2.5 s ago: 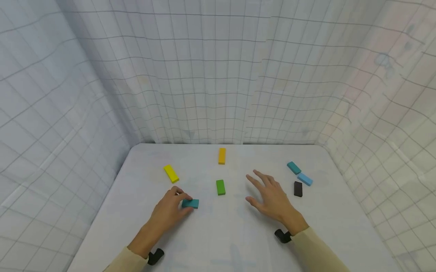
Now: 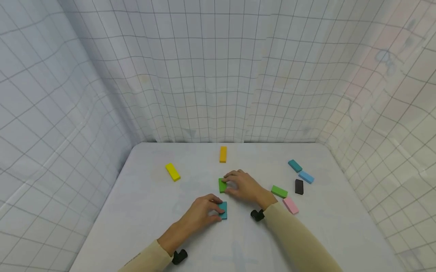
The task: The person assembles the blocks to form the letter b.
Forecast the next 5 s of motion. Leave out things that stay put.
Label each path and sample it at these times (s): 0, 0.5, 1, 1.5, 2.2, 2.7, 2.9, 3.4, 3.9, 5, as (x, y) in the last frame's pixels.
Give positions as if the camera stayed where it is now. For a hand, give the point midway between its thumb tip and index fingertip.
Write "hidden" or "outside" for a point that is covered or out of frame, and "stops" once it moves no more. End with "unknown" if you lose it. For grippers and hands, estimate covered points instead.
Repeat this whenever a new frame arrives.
green block: (223, 185) (224, 186) (225, 189) (224, 192) stops
left hand: (215, 215) (215, 216) (215, 215) (215, 215) (216, 216) (215, 216) (216, 215) (212, 211) (194, 191) (167, 174)
right hand: (217, 186) (218, 187) (219, 190) (218, 194) (217, 196) (217, 200) stops

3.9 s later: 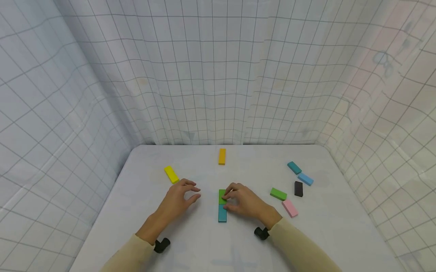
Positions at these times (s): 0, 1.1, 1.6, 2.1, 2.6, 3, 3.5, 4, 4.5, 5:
yellow block: (172, 175) (172, 175) (173, 174) (178, 174) (183, 174) (188, 174) (194, 173) (202, 173) (208, 173) (215, 175)
left hand: (193, 194) (166, 177) (167, 176) (171, 176) (177, 175) (181, 176) (187, 175) (195, 175) (202, 176) (208, 178)

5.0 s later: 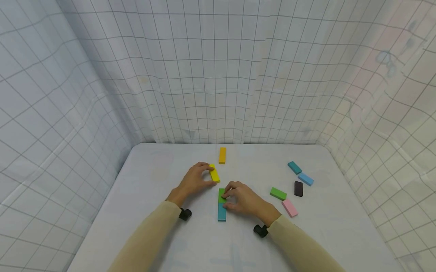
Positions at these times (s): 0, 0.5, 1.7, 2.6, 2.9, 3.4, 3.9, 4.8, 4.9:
yellow block: (215, 174) (219, 175) (223, 179) stops
left hand: (208, 176) (212, 178) (215, 181) (215, 182) (214, 174) (214, 165) (215, 164) (215, 169) (215, 170)

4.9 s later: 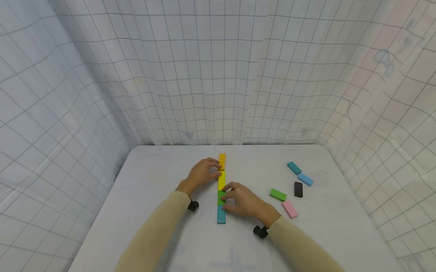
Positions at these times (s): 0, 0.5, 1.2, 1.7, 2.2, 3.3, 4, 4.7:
right hand: (215, 205) (215, 205) (215, 205) (214, 204) (226, 195) (268, 193) stops

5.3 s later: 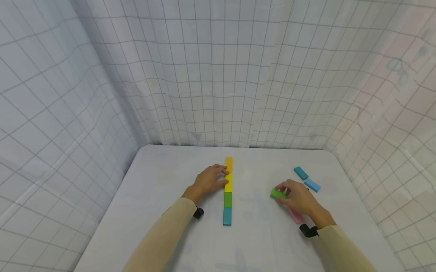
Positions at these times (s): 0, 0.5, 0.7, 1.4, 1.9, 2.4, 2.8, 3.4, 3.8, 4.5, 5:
green block: (279, 195) (269, 190) (266, 190) (254, 187) (247, 185) (241, 184) stops
right hand: (270, 194) (260, 191) (256, 190) (245, 187) (237, 186) (231, 185) (230, 184) (230, 184) (232, 183) (243, 180) (255, 178)

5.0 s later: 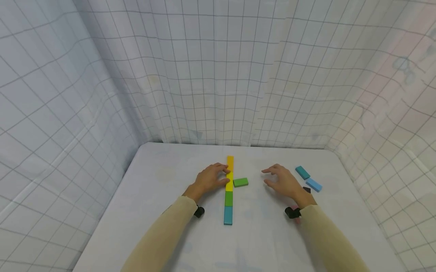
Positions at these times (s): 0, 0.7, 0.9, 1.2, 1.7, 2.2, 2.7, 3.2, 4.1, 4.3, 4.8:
teal block: (302, 172) (302, 172) (302, 172) (302, 172) (303, 172) (303, 173) (303, 173) (303, 173) (298, 173) (296, 173) (291, 174)
right hand: (256, 177) (277, 171) (283, 170) (289, 170) (294, 171) (294, 172) (296, 173) (295, 173) (290, 172) (288, 172) (283, 174)

